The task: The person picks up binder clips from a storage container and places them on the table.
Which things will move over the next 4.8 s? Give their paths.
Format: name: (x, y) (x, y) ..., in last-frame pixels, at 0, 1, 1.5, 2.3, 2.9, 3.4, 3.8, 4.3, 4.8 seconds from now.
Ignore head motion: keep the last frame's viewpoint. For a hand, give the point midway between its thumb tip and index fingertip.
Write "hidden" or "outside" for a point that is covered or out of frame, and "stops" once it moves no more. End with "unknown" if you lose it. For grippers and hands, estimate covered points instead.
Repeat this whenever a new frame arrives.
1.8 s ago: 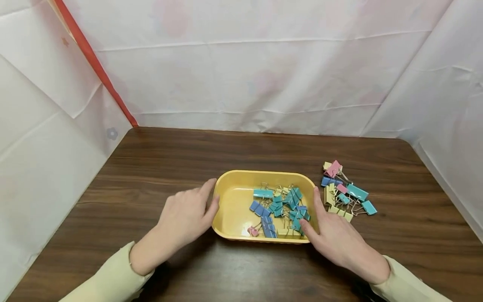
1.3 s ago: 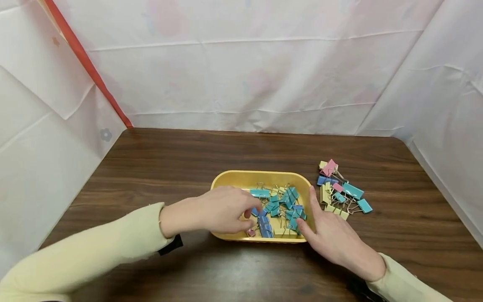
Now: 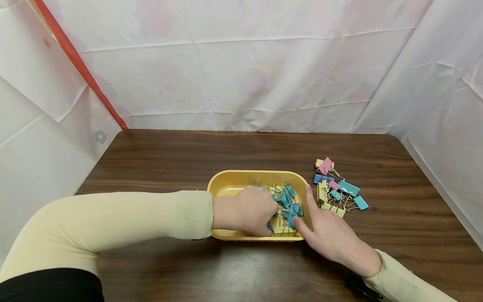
large blue binder clip: (269, 226) (179, 199) (174, 207) (174, 207) (174, 207) (174, 207) (174, 207) (174, 207) hidden
small pink binder clip: (247, 231) (247, 231) (247, 231) (250, 227) (235, 214) (222, 201) (176, 194) (178, 196) hidden
left hand: (260, 227) (171, 201) (181, 192) (242, 230) (240, 224) (213, 204) (170, 199) (179, 187) (241, 186)

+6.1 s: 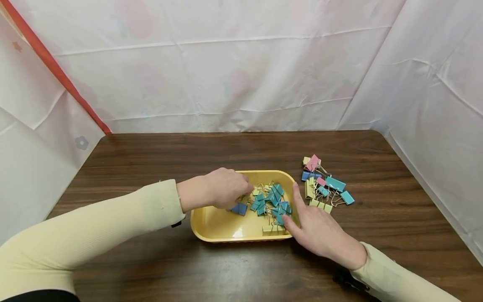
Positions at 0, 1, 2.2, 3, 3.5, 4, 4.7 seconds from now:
small teal binder clip: (258, 200) (256, 207) (245, 203) (177, 208) (179, 215) stops
left hand: (233, 199) (242, 209) (235, 207) (168, 210) (192, 188) (236, 221) (237, 220)

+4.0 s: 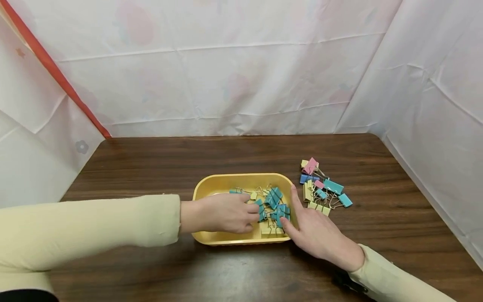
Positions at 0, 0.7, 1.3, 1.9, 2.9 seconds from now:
large blue binder clip: hidden hidden (237, 214) (244, 210) (168, 200)
left hand: (234, 223) (236, 222) (229, 222) (233, 206) (163, 194)

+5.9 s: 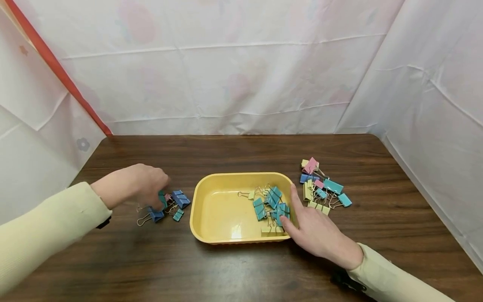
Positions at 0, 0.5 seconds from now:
left hand: (155, 201) (185, 181)

